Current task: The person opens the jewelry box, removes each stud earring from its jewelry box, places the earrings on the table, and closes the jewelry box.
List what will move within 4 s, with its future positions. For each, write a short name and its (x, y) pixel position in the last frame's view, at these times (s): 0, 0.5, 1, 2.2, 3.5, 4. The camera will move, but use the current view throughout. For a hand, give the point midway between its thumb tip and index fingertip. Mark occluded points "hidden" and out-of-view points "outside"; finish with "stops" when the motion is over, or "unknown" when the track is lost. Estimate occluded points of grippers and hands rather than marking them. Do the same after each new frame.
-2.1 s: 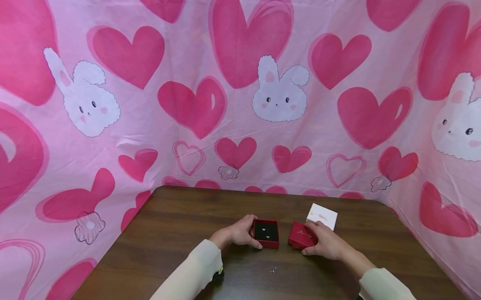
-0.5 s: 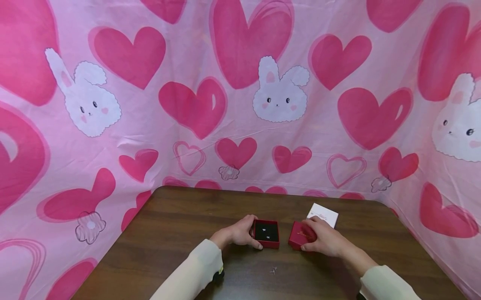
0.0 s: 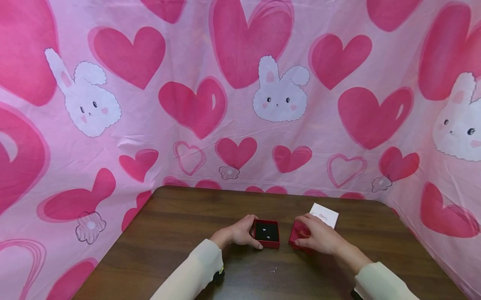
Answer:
right hand: (295, 235) (285, 233) (278, 232) (270, 234) (265, 235) (264, 236)

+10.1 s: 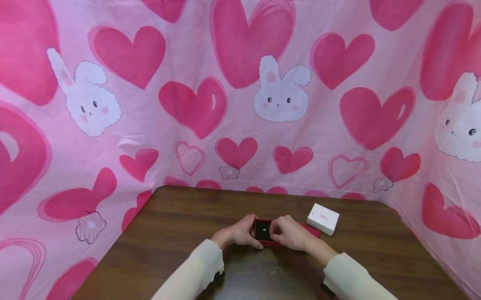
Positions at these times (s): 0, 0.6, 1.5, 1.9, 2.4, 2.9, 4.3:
small silver stud earring: (271, 236) (272, 239) (270, 246) (269, 251) (268, 256) (267, 260) (273, 261)
right hand: (271, 239) (271, 244) (270, 251) (268, 255) (267, 261) (267, 264) (268, 248)

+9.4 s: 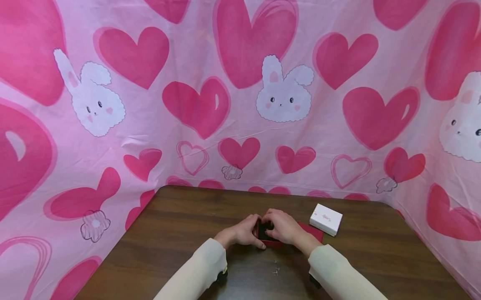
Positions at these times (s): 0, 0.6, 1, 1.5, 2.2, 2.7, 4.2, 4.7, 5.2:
right hand: (263, 230) (264, 233) (264, 235) (266, 236) (267, 236) (267, 234) (271, 233) (270, 234) (269, 240)

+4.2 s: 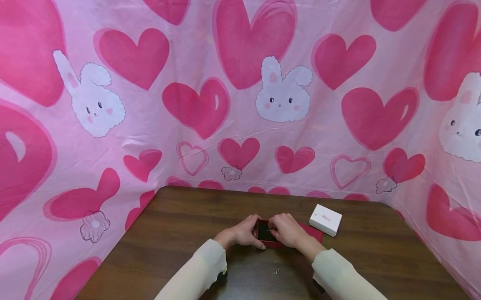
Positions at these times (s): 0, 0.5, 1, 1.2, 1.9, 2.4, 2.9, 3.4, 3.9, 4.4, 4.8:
small silver stud earring: (271, 230) (270, 231) (270, 234) (269, 235) (270, 237) (271, 238) (272, 238) (271, 243) (272, 249) (273, 256) (276, 262)
right hand: (270, 233) (269, 234) (268, 240) (268, 242) (269, 245) (271, 244) (272, 245) (271, 250) (272, 255) (273, 262) (275, 267)

